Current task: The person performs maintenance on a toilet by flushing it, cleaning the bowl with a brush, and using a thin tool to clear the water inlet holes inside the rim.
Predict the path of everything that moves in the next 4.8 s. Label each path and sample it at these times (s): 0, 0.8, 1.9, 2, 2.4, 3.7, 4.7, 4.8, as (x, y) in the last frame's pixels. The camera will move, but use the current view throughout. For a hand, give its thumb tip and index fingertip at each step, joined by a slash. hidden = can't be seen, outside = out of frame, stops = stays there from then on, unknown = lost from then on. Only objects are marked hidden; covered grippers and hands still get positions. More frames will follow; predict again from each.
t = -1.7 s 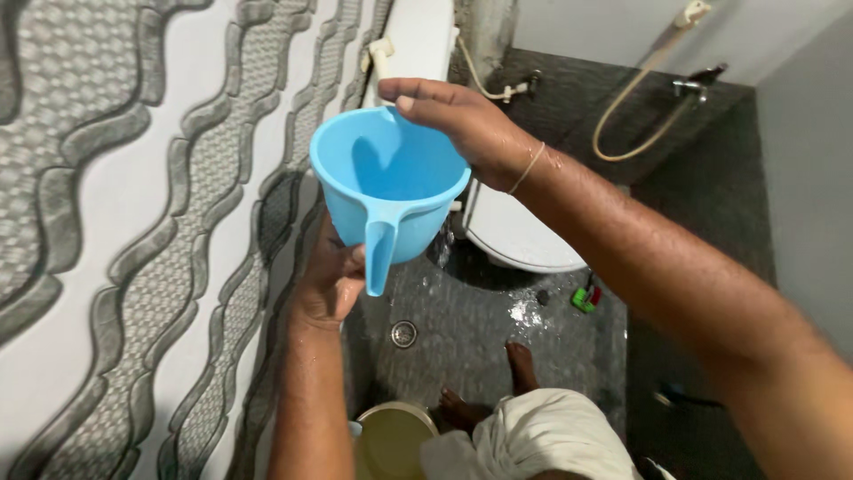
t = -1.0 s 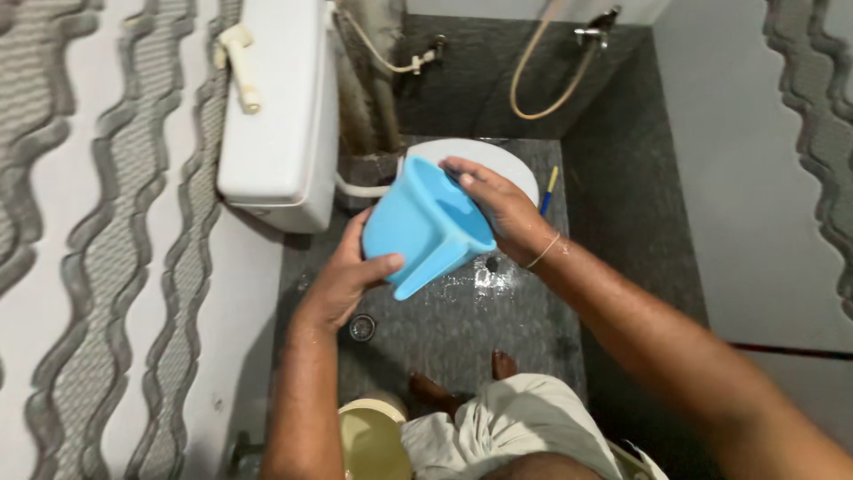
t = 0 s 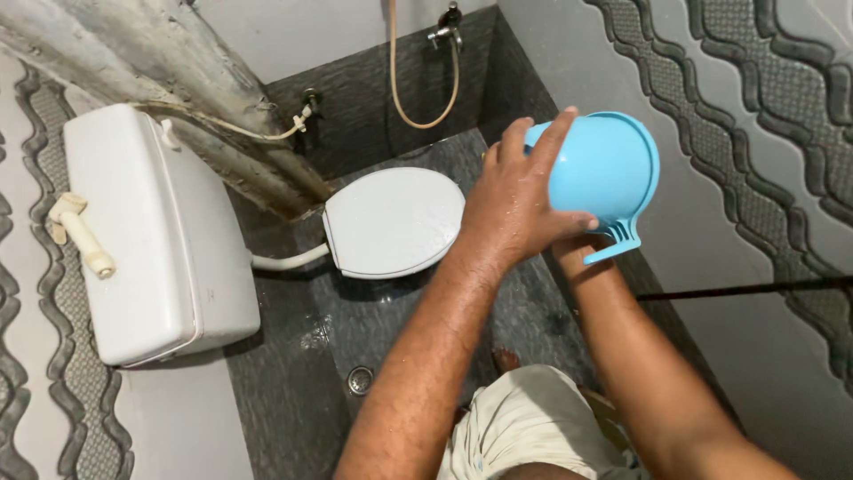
blue plastic mug: (594, 173) (432, 180) (309, 371) (294, 396) (304, 362) (156, 343) outside outside
left hand: (592, 234)/(572, 108) (416, 202)/(386, 185) (259, 376)/(249, 356) (247, 407)/(233, 389) (262, 400)/(245, 382) (201, 389)/(122, 387) outside outside
right hand: (537, 168)/(545, 137) (471, 157)/(456, 145) (365, 251)/(350, 225) (361, 257)/(348, 238) (322, 307)/(306, 286) (152, 282)/(148, 276) (232, 454)/(239, 460) (260, 464)/(273, 470)

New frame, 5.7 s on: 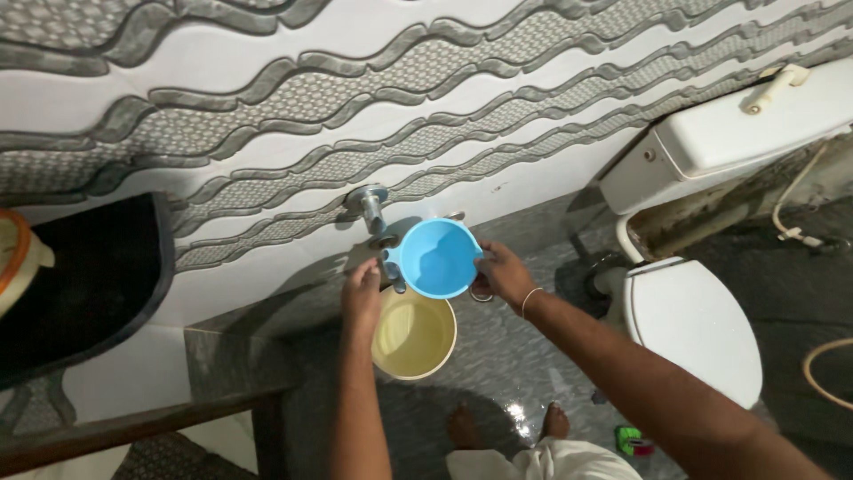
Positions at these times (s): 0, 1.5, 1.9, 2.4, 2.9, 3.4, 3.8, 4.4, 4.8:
blue plastic mug: (439, 259) (421, 239) (431, 252) (431, 252) (431, 252) hidden hidden hidden hidden
left hand: (374, 269)/(374, 260) (396, 272)/(369, 248) (436, 262)/(420, 213) (513, 232)/(524, 222) (663, 279)/(662, 262) (782, 343)/(781, 332) (806, 377)/(806, 362) (845, 470)/(845, 451) (785, 465)/(778, 450)
right hand: (476, 259)/(474, 246) (462, 265)/(453, 243) (475, 259)/(454, 223) (603, 247)/(604, 227) (716, 319)/(732, 329) (843, 427)/outside (830, 457)/(844, 461) outside outside

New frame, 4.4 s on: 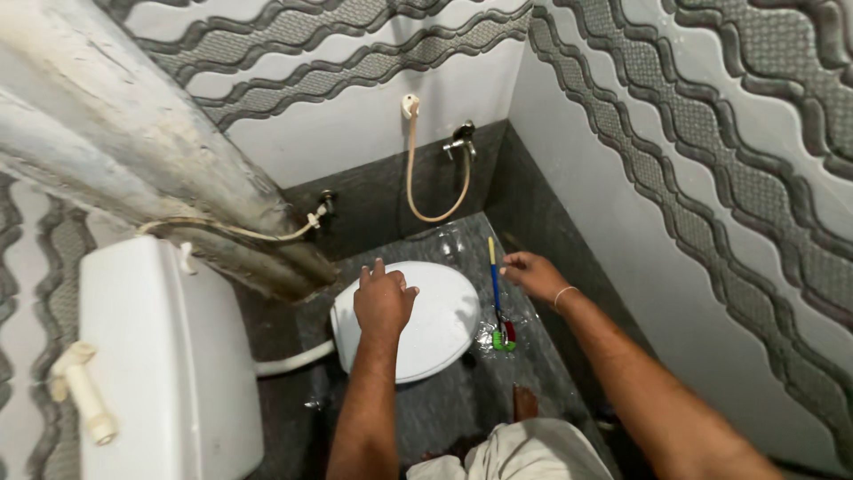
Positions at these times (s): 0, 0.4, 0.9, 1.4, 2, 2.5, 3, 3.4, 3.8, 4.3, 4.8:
toilet brush with blue and yellow handle: (496, 291) (496, 291) (496, 291) (480, 276) (495, 283) (479, 215) (435, 202) (364, 177) (283, 217) (271, 261) (294, 288)
left hand: (416, 291)/(401, 289) (436, 278)/(425, 281) (436, 287)/(427, 286) (438, 287)/(435, 277) (435, 284)/(434, 275) (428, 269)/(420, 271) (364, 261)/(356, 260) (295, 254)/(277, 258) (260, 282)/(246, 283) (242, 299)/(230, 293) (251, 328)/(249, 323)
right hand: (503, 270)/(503, 262) (508, 260)/(510, 254) (492, 280)/(493, 273) (482, 293)/(479, 288) (489, 323)/(491, 316) (441, 278)/(442, 254) (432, 186)/(439, 175) (372, 100)/(375, 84) (265, 170)/(264, 156) (214, 241)/(213, 234) (247, 268)/(244, 267)

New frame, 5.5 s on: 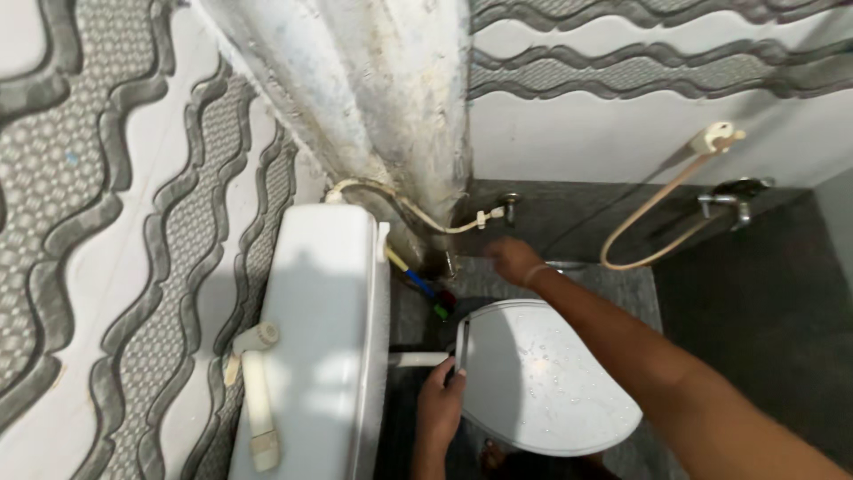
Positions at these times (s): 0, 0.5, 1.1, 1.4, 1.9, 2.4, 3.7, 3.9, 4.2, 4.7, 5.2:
beige water hose: (606, 259) (606, 259) (653, 256) (653, 255) (633, 286) (628, 296) (642, 296) (649, 332) (677, 339) (739, 381) (694, 358)
left hand: (461, 371)/(452, 362) (595, 299)/(581, 282) (672, 212)/(664, 202) (674, 196)/(659, 186) (677, 202)/(666, 205) (670, 210)/(661, 211) (670, 278)/(648, 285) (662, 286)/(651, 299) (674, 317)/(672, 310) (606, 289)/(608, 278) (562, 289)/(581, 307)
right hand: (496, 263)/(489, 256) (632, 230)/(628, 214) (689, 224)/(688, 211) (679, 235)/(668, 214) (684, 227)/(677, 203) (681, 229)/(673, 207) (738, 171)/(679, 171) (709, 207)/(660, 206) (652, 279)/(637, 272) (629, 361)/(626, 323) (624, 363)/(601, 317)

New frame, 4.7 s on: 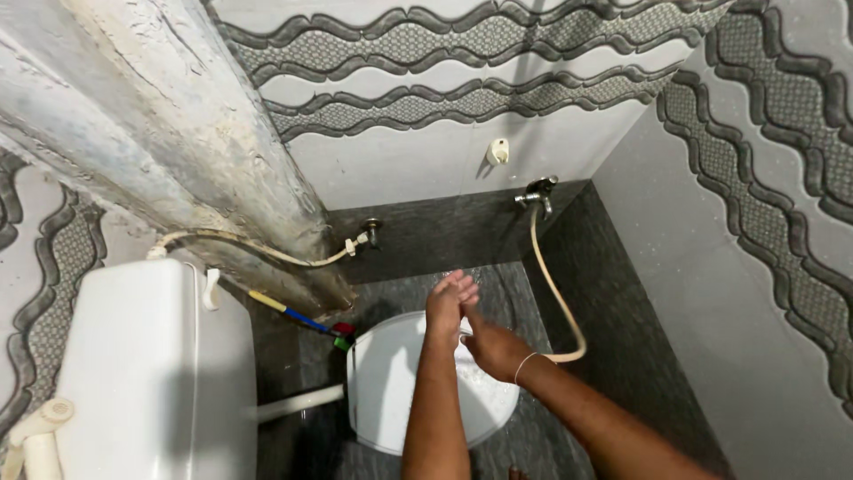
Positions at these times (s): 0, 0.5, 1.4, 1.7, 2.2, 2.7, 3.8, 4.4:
beige water hose: (576, 336) (535, 327) (593, 345) (611, 329) (634, 340) (638, 384) (587, 406) (593, 417)
white toilet lid and seat: (429, 383) (429, 383) (429, 383) (429, 383) (438, 374) (442, 375) (315, 400) (315, 400)
left hand: (454, 281)/(459, 271) (416, 290)/(441, 303) (451, 365)/(446, 361) (464, 413)/(448, 408) (466, 420)/(462, 433) (440, 431)/(439, 444) (427, 418)/(430, 408) (426, 401)/(440, 403)
right hand: (467, 342)/(463, 307) (457, 344)/(434, 307) (516, 407)/(508, 378) (543, 406)/(533, 398) (585, 409)/(575, 399) (584, 476)/(564, 462) outside/(522, 473) outside/(514, 476)

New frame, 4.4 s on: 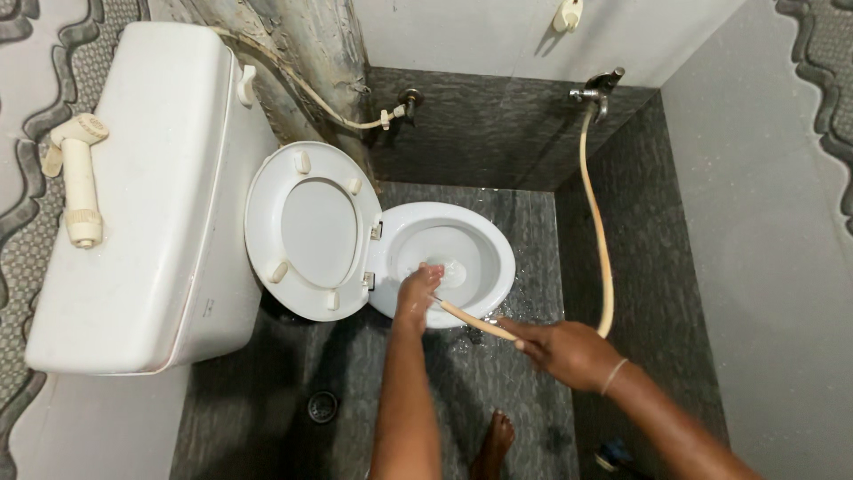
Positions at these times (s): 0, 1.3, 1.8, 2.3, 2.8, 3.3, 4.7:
beige water hose: (606, 273) (580, 287) (568, 283) (586, 281) (589, 280) (583, 283) (618, 270)
left hand: (425, 264)/(439, 274) (491, 295)/(504, 301) (475, 298)/(490, 305) (506, 310)/(520, 313) (505, 305)/(521, 309) (525, 300)/(535, 300) (455, 353)/(449, 353)
right hand: (521, 350)/(506, 328) (450, 263)/(445, 242) (458, 300)/(458, 288) (492, 308)/(494, 298) (491, 305)/(488, 267) (502, 283)/(514, 266) (530, 341)/(522, 336)

